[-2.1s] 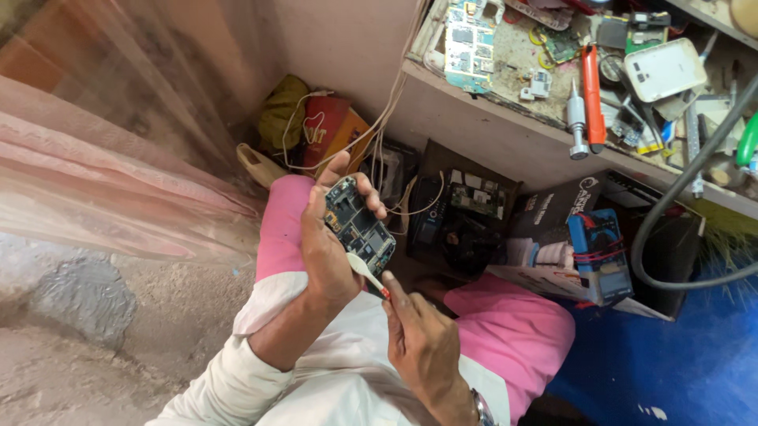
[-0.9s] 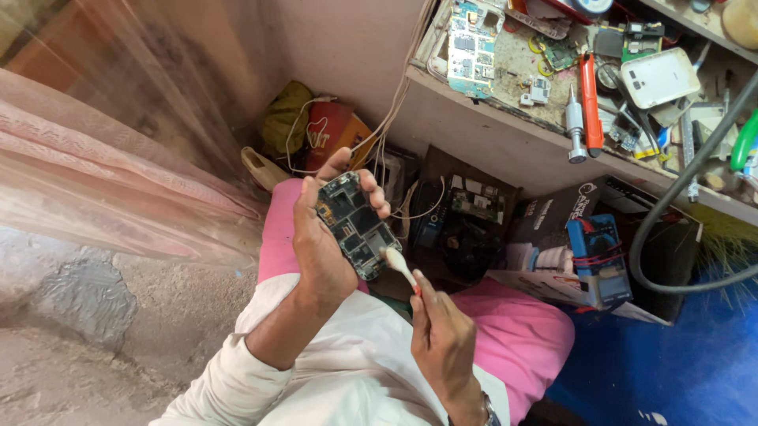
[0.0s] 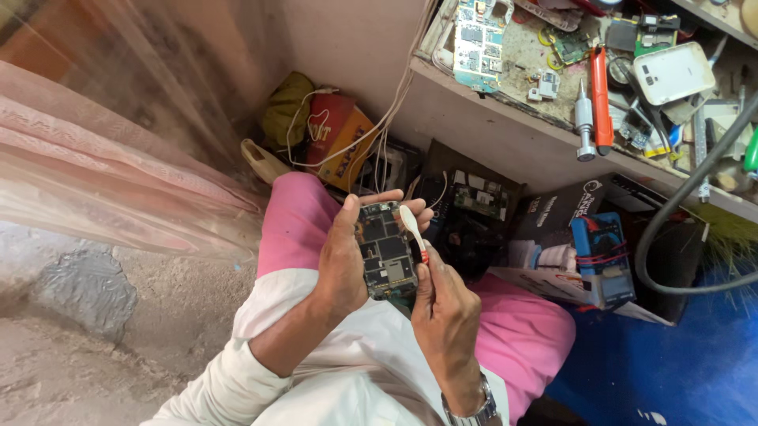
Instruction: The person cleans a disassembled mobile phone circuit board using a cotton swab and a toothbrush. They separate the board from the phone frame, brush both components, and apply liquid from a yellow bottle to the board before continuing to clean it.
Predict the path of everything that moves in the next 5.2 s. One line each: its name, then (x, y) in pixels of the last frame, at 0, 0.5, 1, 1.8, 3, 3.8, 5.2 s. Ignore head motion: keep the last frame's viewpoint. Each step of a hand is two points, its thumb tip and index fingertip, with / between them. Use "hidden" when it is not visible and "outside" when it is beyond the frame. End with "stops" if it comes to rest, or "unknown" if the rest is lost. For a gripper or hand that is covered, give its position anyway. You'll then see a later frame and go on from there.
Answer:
red and white toothbrush: (424, 254) (422, 257) (421, 277) (479, 246) (605, 146) (591, 240) (444, 251)
dark phone frame: (386, 250) (386, 260) (379, 251) (366, 269) (363, 163) (496, 25) (505, 12)
teal phone circuit board: (478, 45) (478, 45) (478, 45) (478, 45) (545, 58) (540, 153) (414, 194)
left hand: (346, 196)/(394, 192) (354, 209)/(399, 206) (350, 207)/(396, 204) (344, 217)/(388, 221) (375, 147)/(361, 101) (499, 17)/outside (410, 190)/(414, 163)
right hand: (419, 266)/(424, 245) (421, 266)/(427, 241) (420, 280)/(427, 255) (471, 258)/(484, 234) (546, 125)/(537, 128) (542, 221)/(531, 222) (442, 257)/(447, 242)

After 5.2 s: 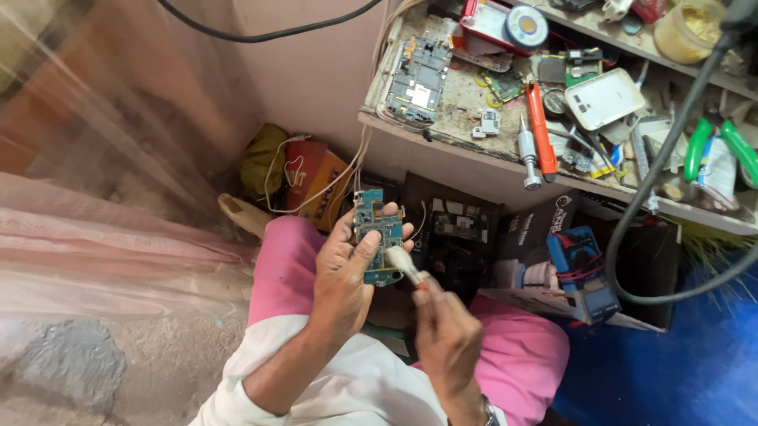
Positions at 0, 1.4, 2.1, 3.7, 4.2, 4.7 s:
red and white toothbrush: (420, 285) (434, 304) (418, 294) outside hidden hidden
teal phone circuit board: (379, 237) (371, 228) (369, 237) (341, 267) hidden hidden
left hand: (378, 231)/(381, 203) (366, 223)/(363, 190) (364, 234)/(359, 199) (354, 254)/(348, 239) unknown
right hand: (418, 293)/(423, 276) (432, 308)/(435, 296) (422, 299)/(427, 282) (745, 127)/(723, 112) unknown

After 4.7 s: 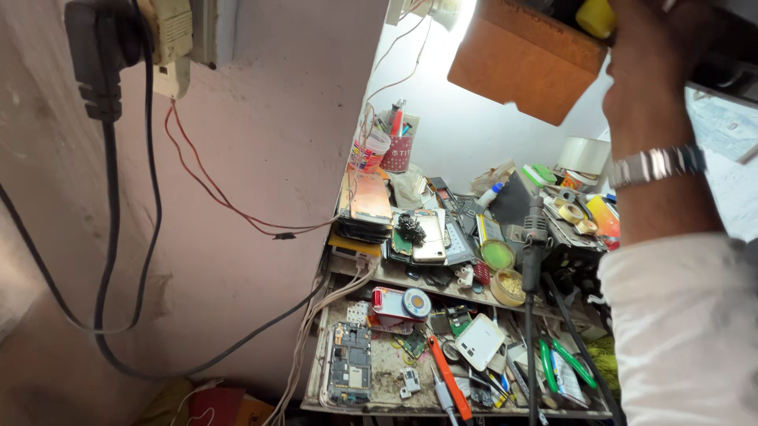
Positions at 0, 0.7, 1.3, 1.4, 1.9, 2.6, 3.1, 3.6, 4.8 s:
red and white toothbrush: hidden outside outside outside outside outside outside (434, 346) (421, 329)
yellow bottle with black nozzle: (596, 17) outside outside outside outside outside outside (407, 359) (386, 355)
right hand: outside outside outside outside outside outside outside (398, 368)/(407, 335) (379, 354)/(398, 319)

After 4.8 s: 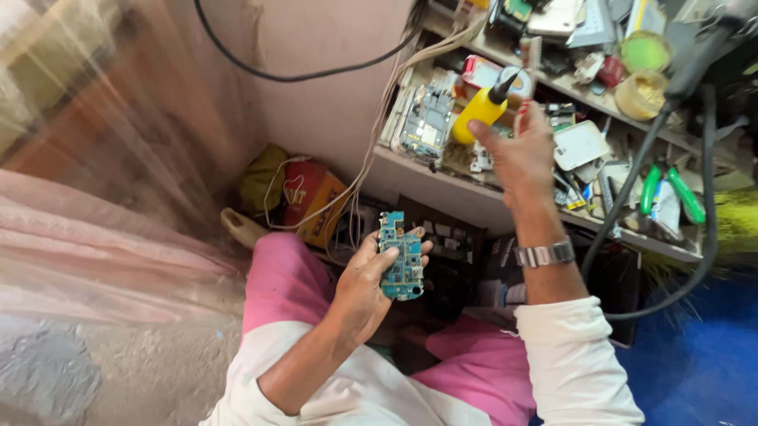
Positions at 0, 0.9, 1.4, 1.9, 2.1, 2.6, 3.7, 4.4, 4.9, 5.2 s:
red and white toothbrush: (525, 109) (436, 306) (436, 306) (435, 307) (432, 308) (427, 314) (427, 306) (418, 320) (412, 324) (448, 315)
teal phone circuit board: (400, 257) (395, 264) (394, 264) (393, 260) (391, 262) (391, 266) (392, 277) (378, 270) stops
left hand: (393, 250)/(404, 229) (389, 254)/(397, 235) (387, 254)/(397, 237) (388, 251)/(397, 230) (387, 253)/(397, 234) (387, 258)/(398, 240) (389, 272)/(395, 246) (372, 262)/(378, 239) stops
right hand: (469, 125)/(500, 96) (431, 323)/(431, 293) (432, 323)/(430, 293) (434, 324)/(431, 296) (431, 319)/(432, 292) (425, 323)/(425, 297) (425, 304)/(432, 277) (416, 327)/(420, 299) (417, 330)/(419, 305) (448, 328)/(446, 305)

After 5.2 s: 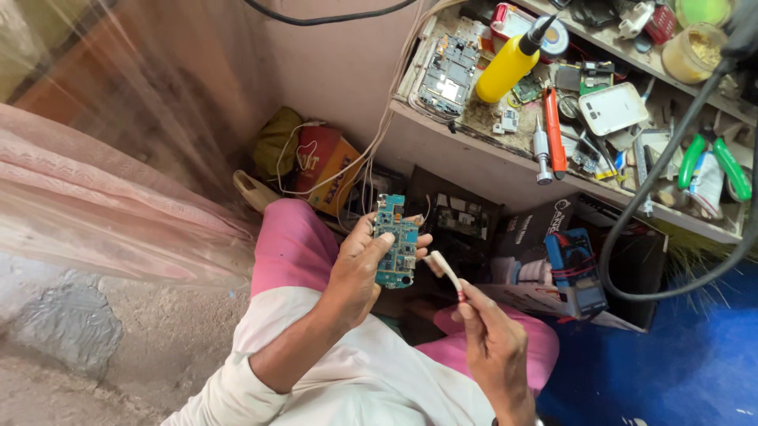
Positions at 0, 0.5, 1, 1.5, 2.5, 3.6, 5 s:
red and white toothbrush: (462, 295) (447, 285) (454, 266) (466, 250) (437, 300) (424, 295) (386, 308)
teal phone circuit board: (394, 243) (396, 247) (404, 257) (408, 269) (399, 247) (377, 243) (362, 234)
left hand: (388, 233)/(399, 214) (390, 240)/(400, 222) (401, 252)/(408, 221) (403, 261)/(411, 226) (370, 219)/(411, 214) (348, 220)/(392, 211) (345, 213)/(400, 198)
right hand: (461, 307)/(461, 284) (444, 299)/(438, 275) (457, 276)/(455, 253) (476, 255)/(470, 235) (438, 310)/(439, 290) (418, 301)/(423, 285) (389, 315)/(393, 295)

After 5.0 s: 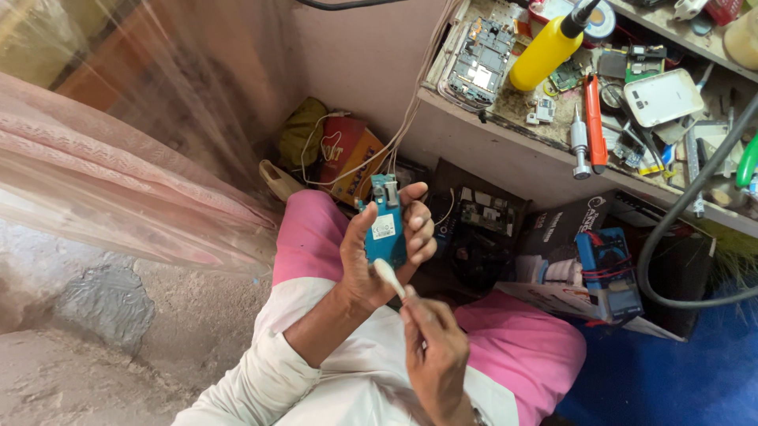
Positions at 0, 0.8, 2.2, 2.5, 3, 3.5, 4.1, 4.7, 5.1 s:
red and white toothbrush: (405, 301) (403, 286) (432, 285) (439, 287) (466, 280) (479, 277) (454, 267) (466, 270) (489, 275)
teal phone circuit board: (383, 225) (380, 230) (401, 266) (400, 264) (392, 271) (393, 279) (394, 292) (385, 288) (387, 287)
left hand: (366, 204)/(422, 189) (334, 210)/(419, 196) (387, 230)/(430, 236) (385, 232)/(426, 239) (376, 227)/(436, 253) (370, 236)/(446, 237) (392, 285)/(450, 244) (387, 284)/(444, 239) (386, 282)/(444, 236)
right hand: (408, 309)/(412, 288) (404, 307)/(405, 282) (431, 298)/(436, 275) (435, 301)/(440, 280) (464, 292)/(467, 274) (477, 286)/(482, 266) (464, 275)/(461, 256) (465, 272)/(460, 252) (485, 278)/(486, 259)

